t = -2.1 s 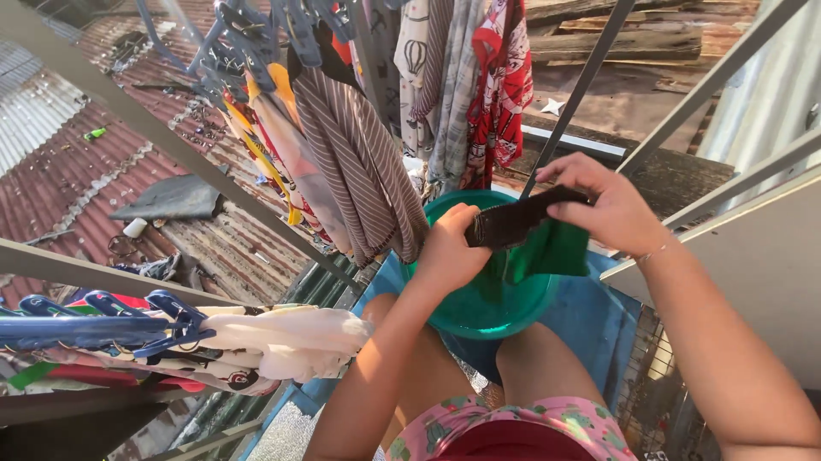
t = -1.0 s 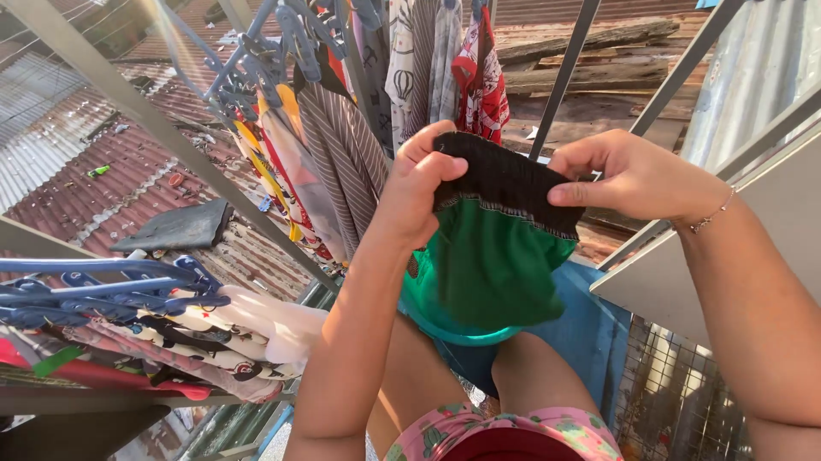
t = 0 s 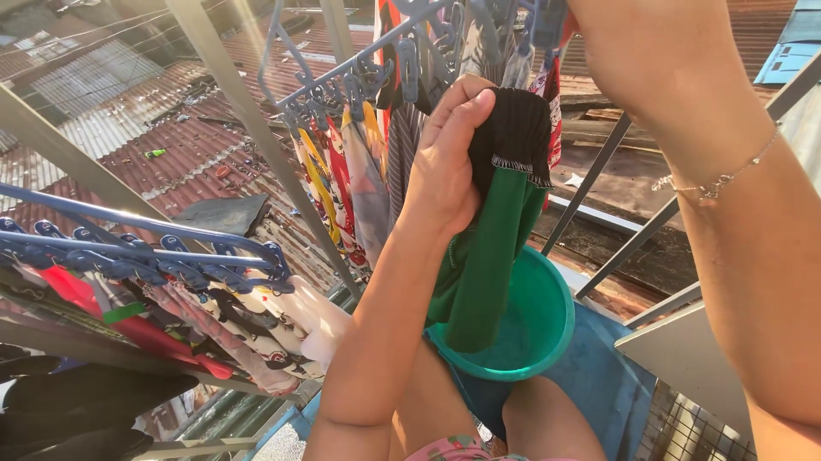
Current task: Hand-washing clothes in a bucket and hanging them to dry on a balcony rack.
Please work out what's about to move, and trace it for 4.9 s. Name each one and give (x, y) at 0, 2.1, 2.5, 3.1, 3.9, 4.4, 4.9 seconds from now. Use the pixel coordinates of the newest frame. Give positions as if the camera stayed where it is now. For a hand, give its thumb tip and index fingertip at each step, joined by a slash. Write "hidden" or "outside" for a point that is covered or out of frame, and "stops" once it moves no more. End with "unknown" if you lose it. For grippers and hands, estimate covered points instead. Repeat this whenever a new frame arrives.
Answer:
green shorts with black waistband: (494, 218) (455, 217) stops
blue clip hanger with pink and white small clothes: (135, 250) (135, 250) (135, 250) (135, 250) (105, 258) (237, 268) (260, 219)
left hand: (485, 97)/(499, 108) (451, 389)/(443, 372) (466, 432)/(460, 421) outside outside outside outside

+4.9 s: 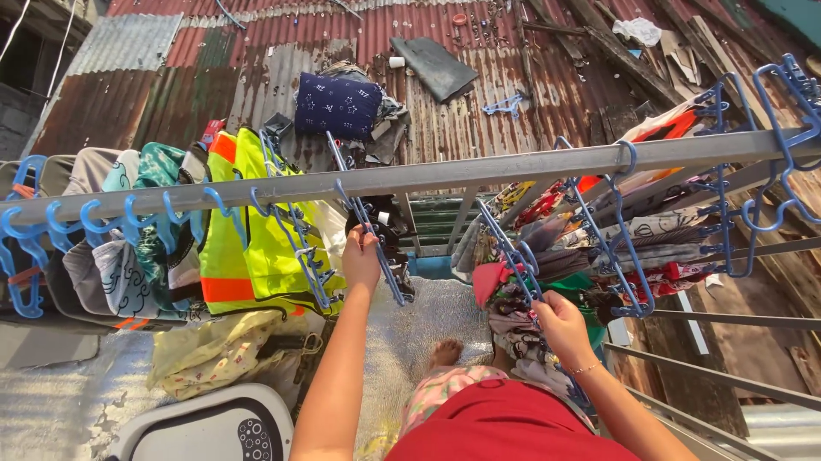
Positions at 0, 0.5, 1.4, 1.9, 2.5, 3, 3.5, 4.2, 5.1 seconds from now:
teal plastic basin: (575, 320) (575, 320) (575, 320) (575, 320) (575, 320) (575, 320) (575, 320) (575, 320) (558, 311)
empty blue clip hanger: (793, 141) (793, 141) (793, 141) (793, 141) outside outside (751, 431) (572, 409) (502, 366)
blue clip hanger with pink and white small clothes: (520, 275) (494, 261) (442, 208) stops
left hand: (370, 235)/(367, 226) (363, 227)/(368, 225) (403, 270)/(368, 249) (467, 279)/(442, 246) (539, 290)/(529, 260) (603, 310)/(598, 278) (636, 381)/(638, 351) (559, 422)/(555, 411) (489, 391)/(486, 385)
right hand: (534, 303)/(534, 313) (501, 262)/(501, 269) (464, 231)/(465, 215) (692, 270)/(698, 258) outside outside (692, 433)/(685, 425) (644, 391)/(637, 381) (561, 347)/(564, 353)

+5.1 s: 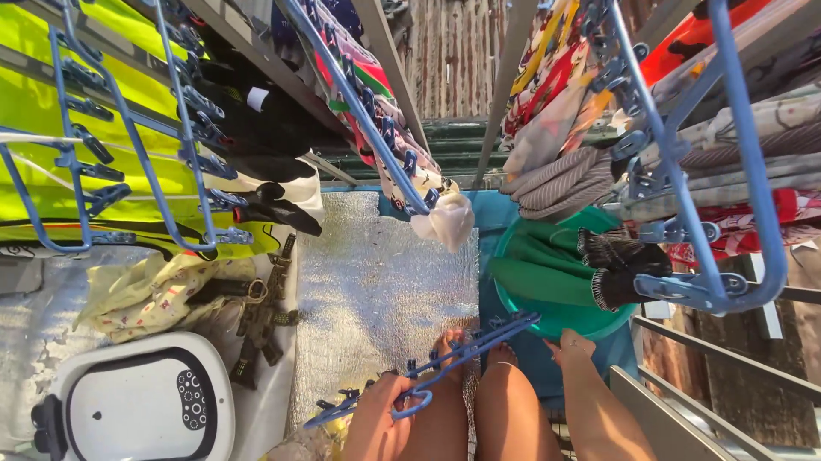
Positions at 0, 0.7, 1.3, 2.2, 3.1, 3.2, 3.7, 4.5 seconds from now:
green shorts with black waistband: (564, 266) (564, 266) (564, 266) (564, 266) (564, 266) (564, 266) (634, 322) hidden
teal plastic basin: (564, 275) (573, 353) (607, 387) stops
empty blue clip hanger: (423, 371) (424, 386) outside hidden hidden hidden outside outside
blue clip hanger with striped and yellow garments: (661, 147) (661, 147) (661, 147) (661, 147) (661, 147) (662, 110) (785, 94) hidden
blue clip hanger with red and gray printed garments: (782, 141) (782, 141) outside outside outside outside outside outside
left hand: (413, 400)/(408, 391) (426, 419)/(418, 400) outside unknown
right hand: (563, 324)/(568, 332) (612, 411)/(616, 415) outside outside outside (686, 229)/(767, 161) (807, 177)/(795, 141) outside

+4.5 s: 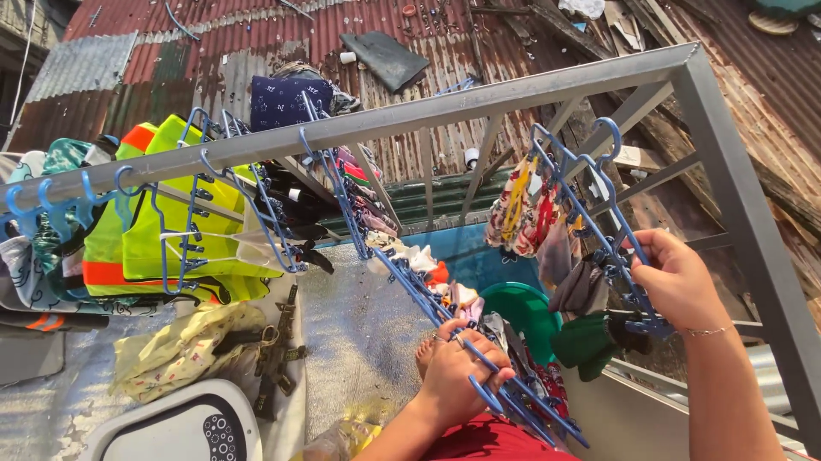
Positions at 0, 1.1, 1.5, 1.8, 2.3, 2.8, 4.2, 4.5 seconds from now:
green shorts with black waistband: (595, 341) (472, 228) (472, 228) (472, 228) hidden hidden (495, 214) (495, 221)
empty blue clip hanger: (462, 346) (450, 326) (452, 301) (440, 286) (412, 311) (396, 331) (424, 339) (430, 344)
blue clip hanger with striped and yellow garments: (593, 224) (510, 123) (510, 123) (510, 123) (510, 123) (510, 123) (517, 115) (518, 116)
blue clip hanger with red and gray printed garments: (494, 356) (479, 334) (481, 318) (478, 297) (490, 253) (469, 181) (462, 130) (462, 130)
left hand: (511, 370)/(503, 369) (501, 348)/(498, 345) (499, 322)/(499, 300) (448, 303)/(451, 283) (416, 293)/(416, 289) (394, 325)/(395, 321) (429, 336)/(428, 333) (436, 342)/(434, 337)
right hand: (628, 259)/(622, 242) (524, 241)/(522, 230) (498, 334)/(491, 336) (496, 299)/(488, 303) (504, 245)/(495, 250) (473, 149)/(467, 155) (532, 128)/(538, 120) (538, 115)/(536, 119)

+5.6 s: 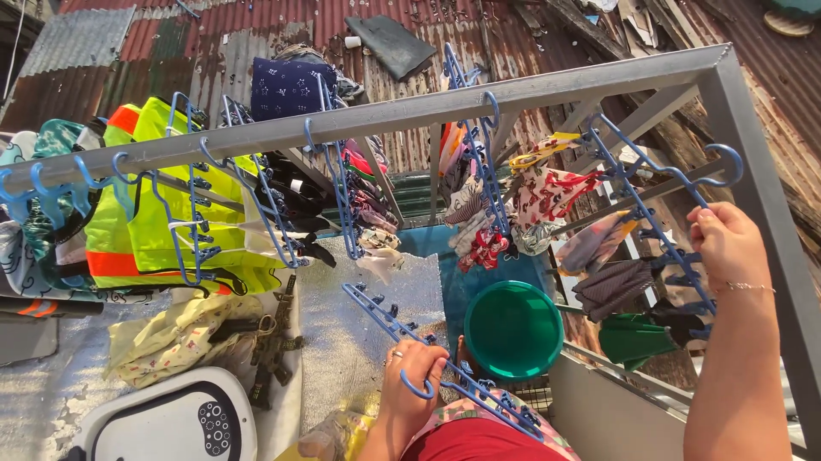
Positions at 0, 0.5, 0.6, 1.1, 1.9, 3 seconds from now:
green shorts with black waistband: (641, 336) (604, 310) (604, 308) (598, 285) (541, 219) (535, 216)
empty blue clip hanger: (439, 361) (451, 351) (455, 348) (461, 350) (455, 345) (437, 334)
blue clip hanger with striped and yellow garments: (648, 211) (694, 215) (700, 215) (653, 170) (621, 107) (583, 156)
left hand: (442, 358)/(442, 356) (453, 349)/(453, 346) (457, 347)/(458, 345) (462, 350)/(462, 346) (456, 343)/(456, 341) (436, 337)/(434, 332)
right hand: (697, 210)/(687, 219) (758, 215)/(746, 222) (759, 213)/(746, 222) (676, 140)/(666, 146) (642, 111)/(635, 107) (524, 367)/(536, 378)

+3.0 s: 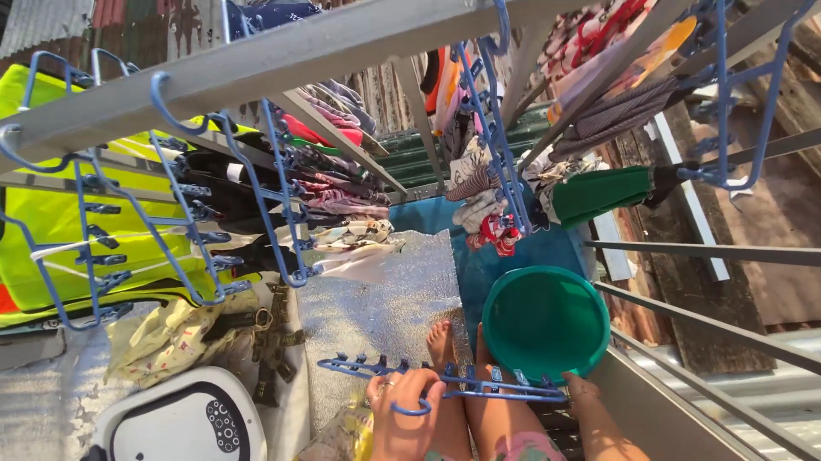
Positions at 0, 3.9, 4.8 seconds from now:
teal plastic basin: (545, 325) (584, 453) outside
empty blue clip hanger: (439, 380) (287, 441) outside
left hand: (438, 386)/(435, 377) outside/(325, 397) outside
right hand: (562, 369)/(577, 380) outside outside

